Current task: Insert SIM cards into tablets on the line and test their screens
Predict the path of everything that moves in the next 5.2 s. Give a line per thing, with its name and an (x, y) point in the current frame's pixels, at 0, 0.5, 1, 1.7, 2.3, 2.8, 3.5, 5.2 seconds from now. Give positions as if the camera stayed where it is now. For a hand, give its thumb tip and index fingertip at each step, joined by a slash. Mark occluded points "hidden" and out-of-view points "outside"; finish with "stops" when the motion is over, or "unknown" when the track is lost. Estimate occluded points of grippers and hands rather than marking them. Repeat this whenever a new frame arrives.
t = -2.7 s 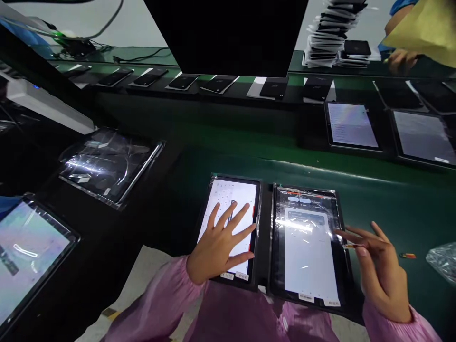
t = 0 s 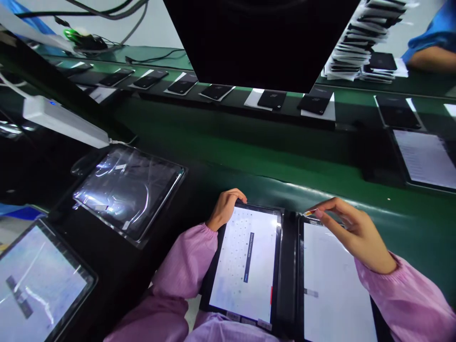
tablet with three labels: (246, 264) (249, 273) (243, 276) (242, 281) (234, 293) (245, 287) (248, 279) (272, 252)
white SIM card with pink tab: (309, 214) (295, 237) (289, 222) (281, 220) (262, 218) (260, 228) (254, 229) (263, 192)
left hand: (237, 196)/(245, 205) (237, 235)/(253, 240) (248, 230)/(250, 234) (258, 228)/(243, 227) (226, 224)/(222, 228) (250, 202)/(232, 229) (249, 197)/(234, 223) (257, 182)/(257, 175)
right hand: (315, 212)/(313, 214) (304, 236)/(298, 234) (285, 218)/(287, 222) (272, 217)/(277, 225) (250, 220)/(257, 227) (249, 232)/(255, 238) (244, 231)/(251, 242) (441, 299)/(449, 302)

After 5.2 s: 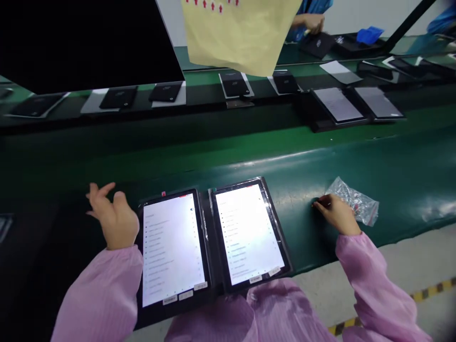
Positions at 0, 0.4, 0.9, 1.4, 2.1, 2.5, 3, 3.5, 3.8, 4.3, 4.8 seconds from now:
tablet with two labels: (249, 234) (250, 232) (250, 235) (259, 239) (261, 245) (259, 247) (259, 246) (261, 242) (259, 238) (248, 232) (248, 232)
dark card with orange tab: (315, 202) (299, 198) (263, 172) (273, 180) (252, 197) (241, 203) (239, 205) (241, 198) (232, 186) stops
left hand: (129, 190)/(139, 181) (224, 177)/(227, 188) (226, 182)/(228, 193) (235, 196)/(253, 199) (247, 197)/(235, 197) (234, 194)/(221, 202) (234, 195)/(218, 202) (234, 185)/(220, 193) (218, 184)/(216, 179) (155, 252)/(120, 226) (180, 307)/(149, 275)
right hand: (315, 203)/(320, 203) (309, 195)/(309, 198) (267, 170)/(270, 171) (284, 173)/(281, 175) (254, 188)/(260, 192) (238, 194)/(248, 200) (234, 201)/(250, 207) (235, 195)/(247, 198) (269, 171)/(266, 171) (185, 187)/(195, 183) (155, 200)/(171, 197)

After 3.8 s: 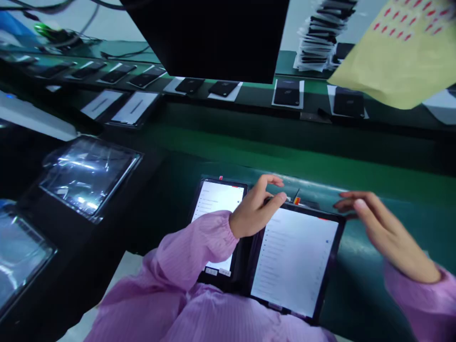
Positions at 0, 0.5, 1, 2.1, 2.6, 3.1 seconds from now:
tablet with two labels: (296, 261) (281, 247) stops
white SIM card with pink tab: (221, 178) (221, 178) (220, 178) (230, 165) hidden hidden
dark card with orange tab: (296, 200) (296, 200) (296, 200) (296, 200) (296, 200) (273, 188)
left hand: (284, 193)/(279, 186) (209, 223)/(196, 191) (200, 274)/(187, 233) (191, 264)/(181, 229) (260, 298)/(253, 234) (263, 300)/(257, 236)
right hand: (343, 203)/(331, 200) (247, 180)/(252, 179) (215, 179)/(224, 181) (232, 163)/(238, 163) (338, 212)/(347, 205) (274, 188)/(280, 192)

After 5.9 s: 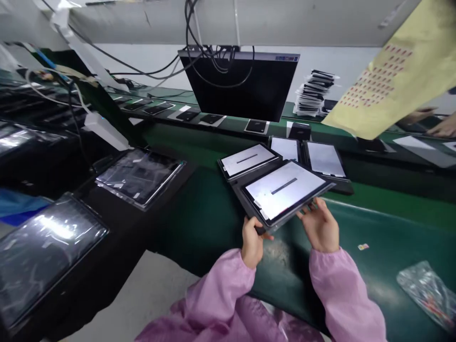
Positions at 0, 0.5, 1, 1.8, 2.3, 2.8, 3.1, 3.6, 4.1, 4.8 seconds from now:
film-covered tablet with stacked labels: (247, 160) (244, 209) (241, 255) (231, 247) (231, 247) (231, 247) (231, 247) (232, 250) (233, 237) (233, 242)
film-covered tablet with corner labels: (285, 190) (302, 233) (323, 283) stops
black foam tray: (262, 175) (271, 221) (280, 275) (273, 262) stops
dark card with orange tab: hidden hidden (374, 270) (346, 290) (372, 294) (339, 267) (343, 267) (346, 252) (303, 258) (290, 222)

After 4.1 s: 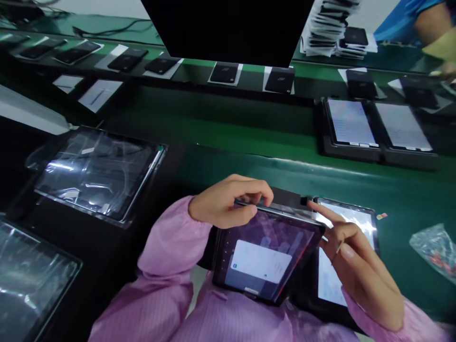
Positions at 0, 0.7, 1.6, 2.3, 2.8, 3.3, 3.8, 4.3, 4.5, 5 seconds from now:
film-covered tablet with stacked labels: (265, 255) (262, 255) (257, 253) (258, 253) (252, 219) (254, 223) stops
film-covered tablet with corner labels: (343, 255) (343, 255) (343, 255) (343, 255) (343, 255) (336, 249) (345, 252) (354, 260) (362, 264) (375, 269)
white SIM card with pink tab: (382, 216) (382, 216) (382, 216) (382, 216) (382, 216) (376, 214) (377, 214) (434, 203) (446, 215) (396, 214)
dark card with orange tab: (338, 250) (321, 211) (275, 196) (269, 201) (264, 172) stops
left hand: (259, 212)/(268, 213) (282, 215)/(280, 213) (271, 191)/(252, 191) (270, 187)/(251, 190) (261, 161)/(254, 165) (343, 196)/(336, 200) (359, 195)/(365, 203) (383, 208)/(396, 217) (403, 215)/(400, 209) (420, 210)/(396, 203)
right hand: (339, 242)/(333, 250) (323, 216)/(322, 216) (270, 194)/(277, 203) (266, 205)/(273, 208) (429, 199)/(427, 201) (383, 211)/(384, 218) (384, 211)/(383, 214) outside/(438, 207) outside (425, 210)/(418, 218)

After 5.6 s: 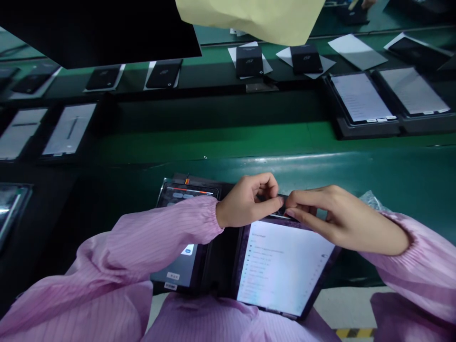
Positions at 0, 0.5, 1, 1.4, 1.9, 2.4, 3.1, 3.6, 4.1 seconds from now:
film-covered tablet with corner labels: (284, 267) (285, 265) (272, 253) stops
black foam tray: (224, 256) (224, 256) (224, 256) (224, 256) (224, 256) (223, 245) (231, 241) (227, 242) (227, 242)
white SIM card with pink tab: (286, 211) (286, 209) hidden hidden hidden hidden (269, 192) stops
dark card with orange tab: (187, 181) (187, 181) (187, 181) (186, 182) (184, 182) (185, 181) (307, 216) (312, 199) hidden
left hand: (286, 204)/(271, 200) (286, 201)/(272, 197) (213, 220)/(215, 193) (170, 289)/(146, 245) (171, 290)/(147, 247) (155, 282)/(139, 245) (160, 244)/(146, 226) (212, 252)/(181, 219) (263, 329)/(239, 245)
right hand: (289, 212)/(301, 224) (285, 211)/(291, 216) (225, 179)/(226, 181) (188, 181)/(192, 183) (187, 183)/(191, 185) (188, 181)/(191, 183) (310, 213)/(318, 220) (316, 199)/(318, 202) (269, 192)/(273, 193)

